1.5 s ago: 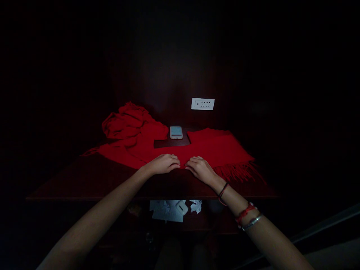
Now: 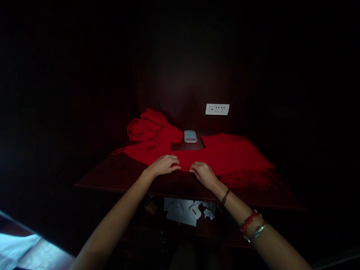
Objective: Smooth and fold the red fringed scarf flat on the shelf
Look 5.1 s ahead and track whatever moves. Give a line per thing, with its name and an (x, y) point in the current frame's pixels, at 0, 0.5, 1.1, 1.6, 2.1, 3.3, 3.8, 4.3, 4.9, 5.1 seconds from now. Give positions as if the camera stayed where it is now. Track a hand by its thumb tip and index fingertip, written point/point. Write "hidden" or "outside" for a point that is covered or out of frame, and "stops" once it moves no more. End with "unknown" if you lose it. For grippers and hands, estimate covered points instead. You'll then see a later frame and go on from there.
left hand: (181, 167)/(178, 167) (176, 168)/(174, 168) (176, 168)/(175, 168) (152, 162)/(154, 162) (115, 148)/(115, 151) (164, 175)/(165, 174) (169, 175)/(168, 175) (170, 175)/(168, 176) (159, 180)/(163, 175) (151, 171)/(152, 169)
right hand: (190, 170)/(191, 172) (182, 172)/(180, 168) (181, 168)/(182, 170) (182, 170)/(183, 171) (182, 170)/(184, 172) (182, 175)/(182, 176) (180, 175)/(181, 176) (176, 177)/(177, 176) (193, 178)/(189, 177) (195, 177)/(189, 177)

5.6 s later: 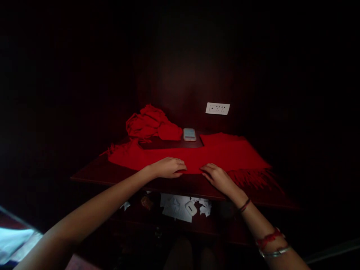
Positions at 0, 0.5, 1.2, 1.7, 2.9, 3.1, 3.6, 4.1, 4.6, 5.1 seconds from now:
left hand: (182, 173)/(185, 172) (190, 173)/(188, 175) (184, 163)/(185, 156) (177, 155)/(180, 153) (166, 152)/(168, 152) (166, 149)/(169, 150) (168, 153)/(171, 150) (152, 144)/(150, 142) (161, 167)/(165, 158) (155, 155)/(158, 154)
right hand: (203, 173)/(199, 171) (201, 174)/(198, 173) (203, 172)/(202, 173) (191, 156)/(190, 156) (185, 161)/(184, 156) (185, 161)/(184, 156) (185, 161)/(185, 156) (186, 161)/(186, 157) (177, 166)/(171, 162) (177, 158)/(176, 159)

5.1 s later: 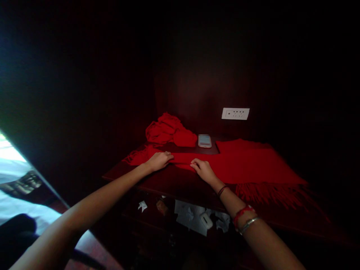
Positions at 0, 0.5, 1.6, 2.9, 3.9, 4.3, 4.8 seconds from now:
left hand: (170, 160)/(173, 160) (157, 127)/(161, 125) (131, 166)/(141, 161) (159, 151)/(154, 151) (152, 148)/(153, 144) (154, 166)/(158, 158) (156, 169)/(168, 165)
right hand: (191, 164)/(190, 166) (196, 160)/(194, 159) (186, 176)/(186, 176) (187, 177)/(185, 168) stops

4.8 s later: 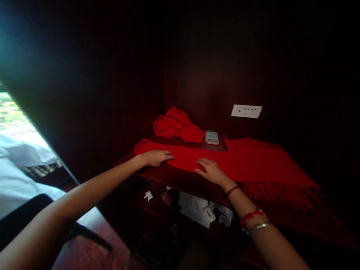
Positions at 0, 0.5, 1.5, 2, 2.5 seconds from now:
left hand: (164, 162)/(176, 159) (150, 136)/(154, 137) (156, 121)/(159, 122) (153, 120)/(157, 122) (138, 153)/(144, 152)

